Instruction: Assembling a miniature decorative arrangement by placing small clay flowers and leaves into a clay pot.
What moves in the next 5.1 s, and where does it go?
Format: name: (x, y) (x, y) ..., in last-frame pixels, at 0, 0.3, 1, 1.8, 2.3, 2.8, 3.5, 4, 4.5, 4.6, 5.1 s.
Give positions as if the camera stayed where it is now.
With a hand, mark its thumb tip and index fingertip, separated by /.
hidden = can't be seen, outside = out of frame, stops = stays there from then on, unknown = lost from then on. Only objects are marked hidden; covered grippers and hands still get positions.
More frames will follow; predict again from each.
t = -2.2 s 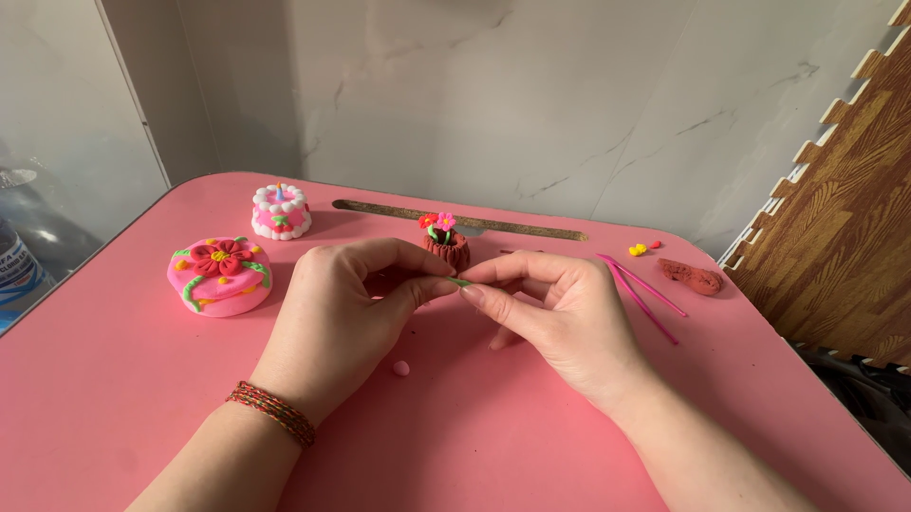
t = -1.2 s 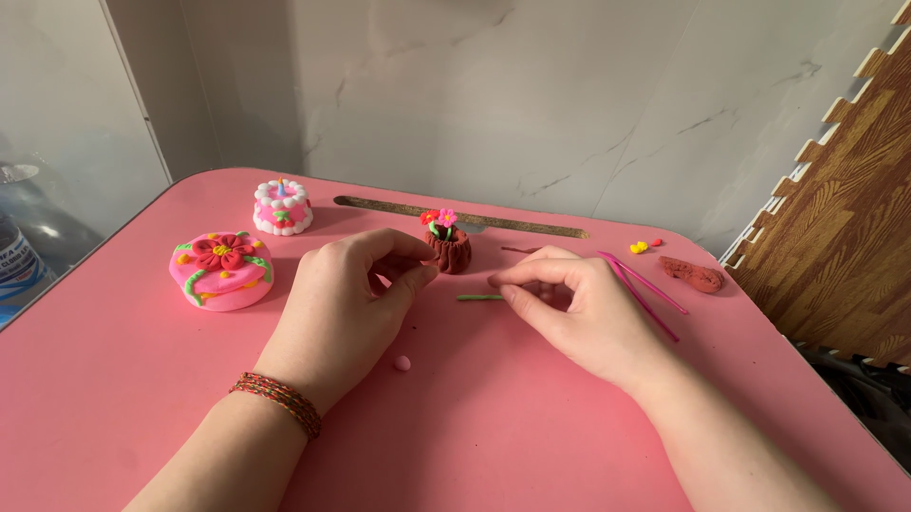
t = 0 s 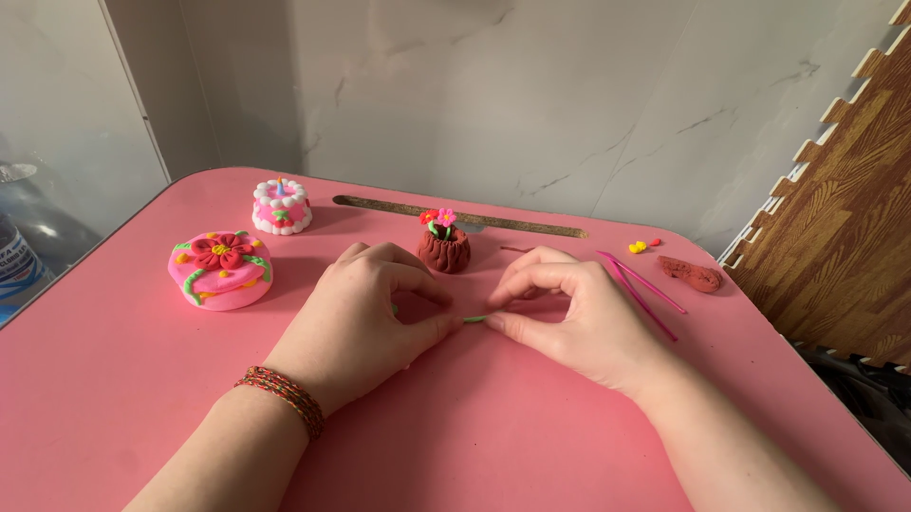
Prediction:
green clay stem: (474, 320) (467, 315) (459, 316) (449, 315) (446, 317) (459, 304) stops
yellow clay lump: (638, 247) (638, 247) (638, 247) (638, 247) (638, 247) (638, 247) (638, 247) (631, 243) (445, 259) (437, 254) (444, 260)
left hand: (454, 321)/(454, 309) (450, 316)/(455, 321) (438, 311)/(447, 316) (417, 285)/(437, 296) (413, 292)/(438, 301) (410, 292)/(438, 299) (415, 287)/(419, 324) (420, 281)/(426, 310) (461, 267)/(457, 300) (455, 262)/(452, 299) (420, 231)/(437, 253)
right hand: (491, 321)/(489, 312) (478, 321)/(486, 326) (471, 322)/(468, 323) (472, 317)/(451, 303) (459, 320)/(457, 309) (486, 316)/(475, 291) (576, 234)/(570, 241) (634, 244)/(638, 250) (452, 273)/(450, 257) (442, 265)/(440, 257) (443, 270)/(443, 262)

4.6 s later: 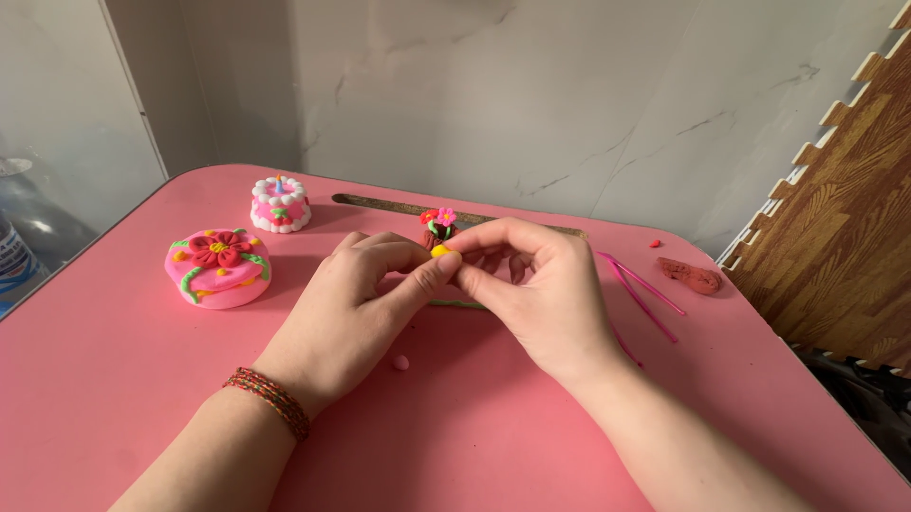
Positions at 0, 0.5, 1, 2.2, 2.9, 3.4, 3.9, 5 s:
yellow clay lump: (441, 252) (449, 258) (465, 250) (467, 252) (470, 252) stops
left hand: (457, 260)/(454, 297) (423, 229)/(439, 251) (416, 171)/(382, 202) (422, 202)/(420, 185) (431, 217)/(423, 187) (414, 220)/(422, 194) (424, 216)/(436, 215) (444, 220)/(434, 214)
right hand: (445, 263)/(443, 255) (445, 268)/(446, 260) (459, 264)/(463, 255) (465, 264)/(466, 254) stops

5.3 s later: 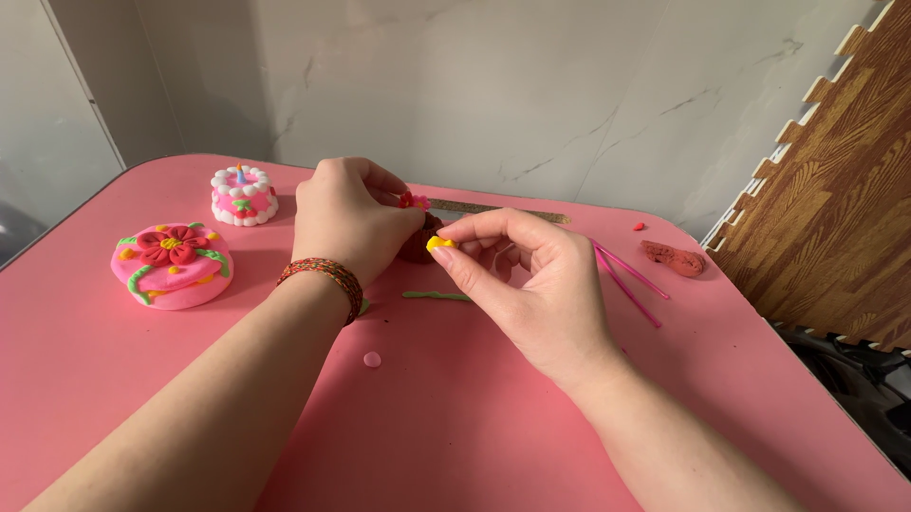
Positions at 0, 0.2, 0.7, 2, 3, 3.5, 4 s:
yellow clay lump: (440, 243) (439, 243) (440, 243) (441, 245) (457, 225) (458, 228) (449, 253)
left hand: (424, 216)/(407, 203) (422, 210)/(405, 205) (421, 219)/(409, 214) (419, 214)/(405, 207) (378, 203)/(401, 205) (420, 213)/(433, 260) (441, 251)/(446, 267)
right hand: (443, 253)/(440, 246) (442, 253)/(439, 247) (444, 252)/(441, 245) (445, 255)/(442, 248) (459, 236)/(461, 230) (459, 243)/(461, 221) (444, 270)/(444, 244)

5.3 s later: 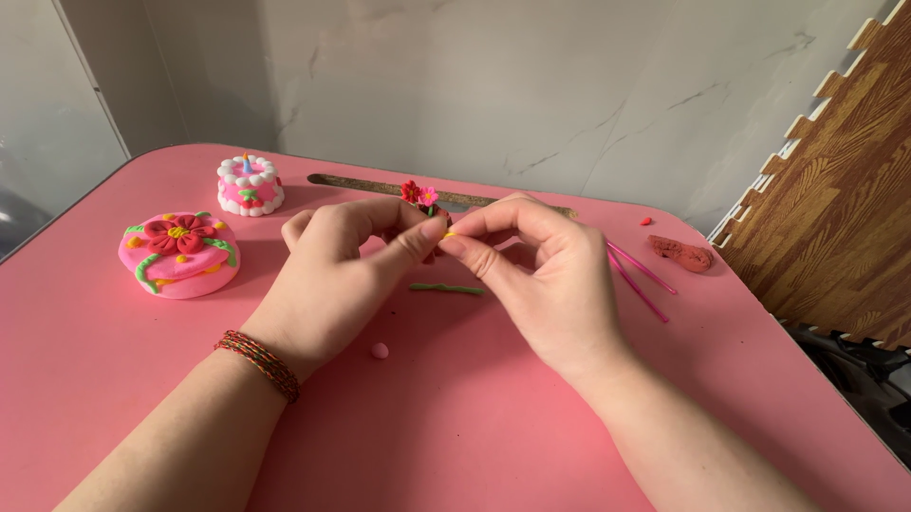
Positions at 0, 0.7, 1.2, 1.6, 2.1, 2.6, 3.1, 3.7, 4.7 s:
yellow clay lump: (448, 233) (440, 236) (413, 208) (440, 232) (435, 232) (421, 219) (422, 219) hidden (446, 235)
left hand: (440, 230)/(442, 268) (442, 220)/(443, 261) (407, 183)/(404, 235) (443, 205)/(438, 258) (439, 201)/(434, 255) (429, 188)/(425, 249) (423, 186)/(415, 249) (426, 203)/(447, 243) (445, 219)/(438, 264)
right hand: (448, 240)/(453, 239) (459, 229)/(462, 235) (482, 210)/(472, 216) (447, 235)/(450, 231) (475, 217)/(473, 222) (466, 234)/(491, 219) (465, 241)/(473, 207) (455, 244)/(466, 220) (456, 236)/(451, 233)

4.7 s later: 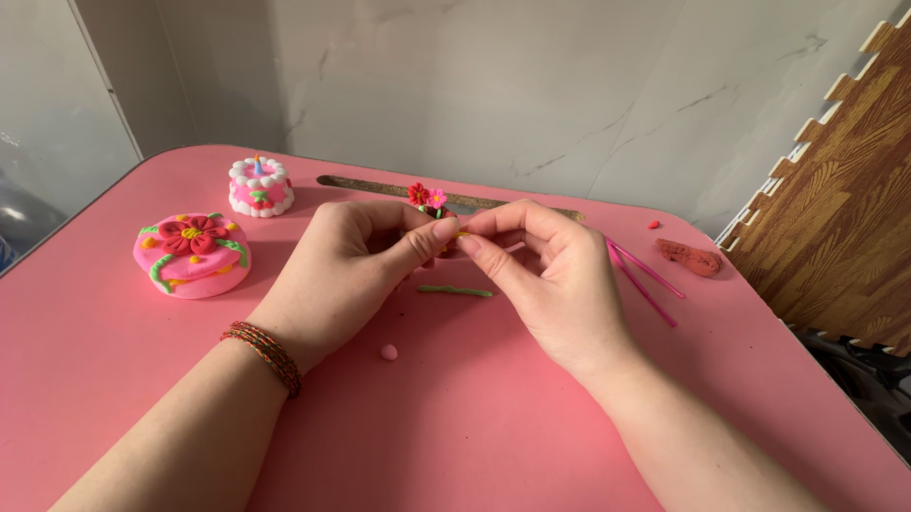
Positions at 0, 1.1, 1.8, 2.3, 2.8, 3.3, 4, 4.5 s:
yellow clay lump: (455, 239) (428, 228) stops
thin yellow clay strip: (464, 232) (459, 262) (453, 326) (463, 340) (452, 338) (464, 320) (454, 320) hidden
left hand: (454, 222)/(447, 268) (436, 197)/(443, 254) (436, 198)/(437, 255) (435, 196)/(439, 260) (434, 194)/(444, 257) (433, 192)/(425, 261) (431, 196)/(433, 259) (433, 201)/(441, 255)
right hand: (465, 239)/(460, 236) (455, 275)/(461, 267) (487, 310)/(460, 294) (484, 373)/(464, 344) (463, 342)/(457, 344) (505, 315)/(471, 303) (480, 362)/(464, 322) (467, 342)/(449, 308)

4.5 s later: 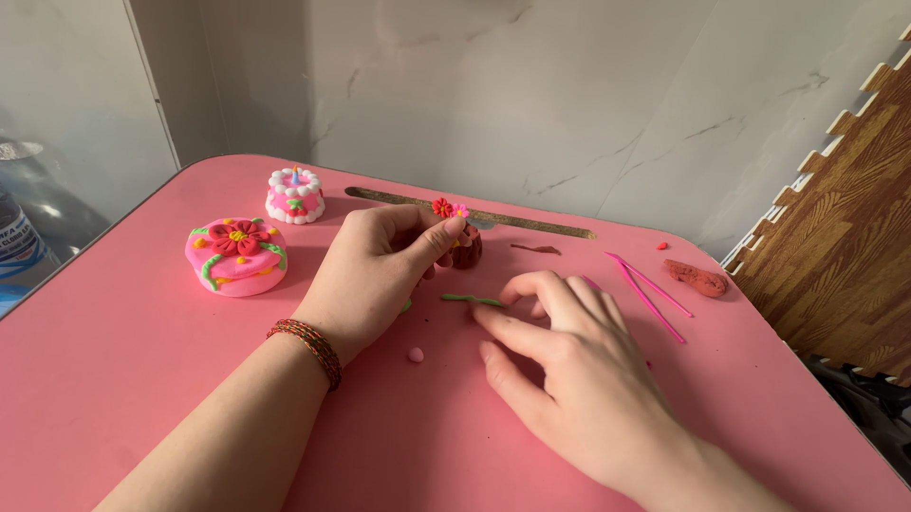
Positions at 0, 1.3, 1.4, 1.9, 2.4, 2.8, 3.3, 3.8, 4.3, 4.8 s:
thin yellow clay strip: hidden (481, 332) (477, 331) (460, 349) (453, 405) (462, 401) (487, 310) (484, 322) (479, 339) (465, 341)
right hand: (489, 350)/(472, 317) (502, 349)/(475, 326) (493, 361)/(469, 322) (482, 389)/(457, 358) (486, 428)/(454, 406) (475, 400)/(467, 404) (507, 308)/(493, 306) (491, 349)/(476, 359) (489, 363)/(469, 333) (470, 402)/(466, 338)

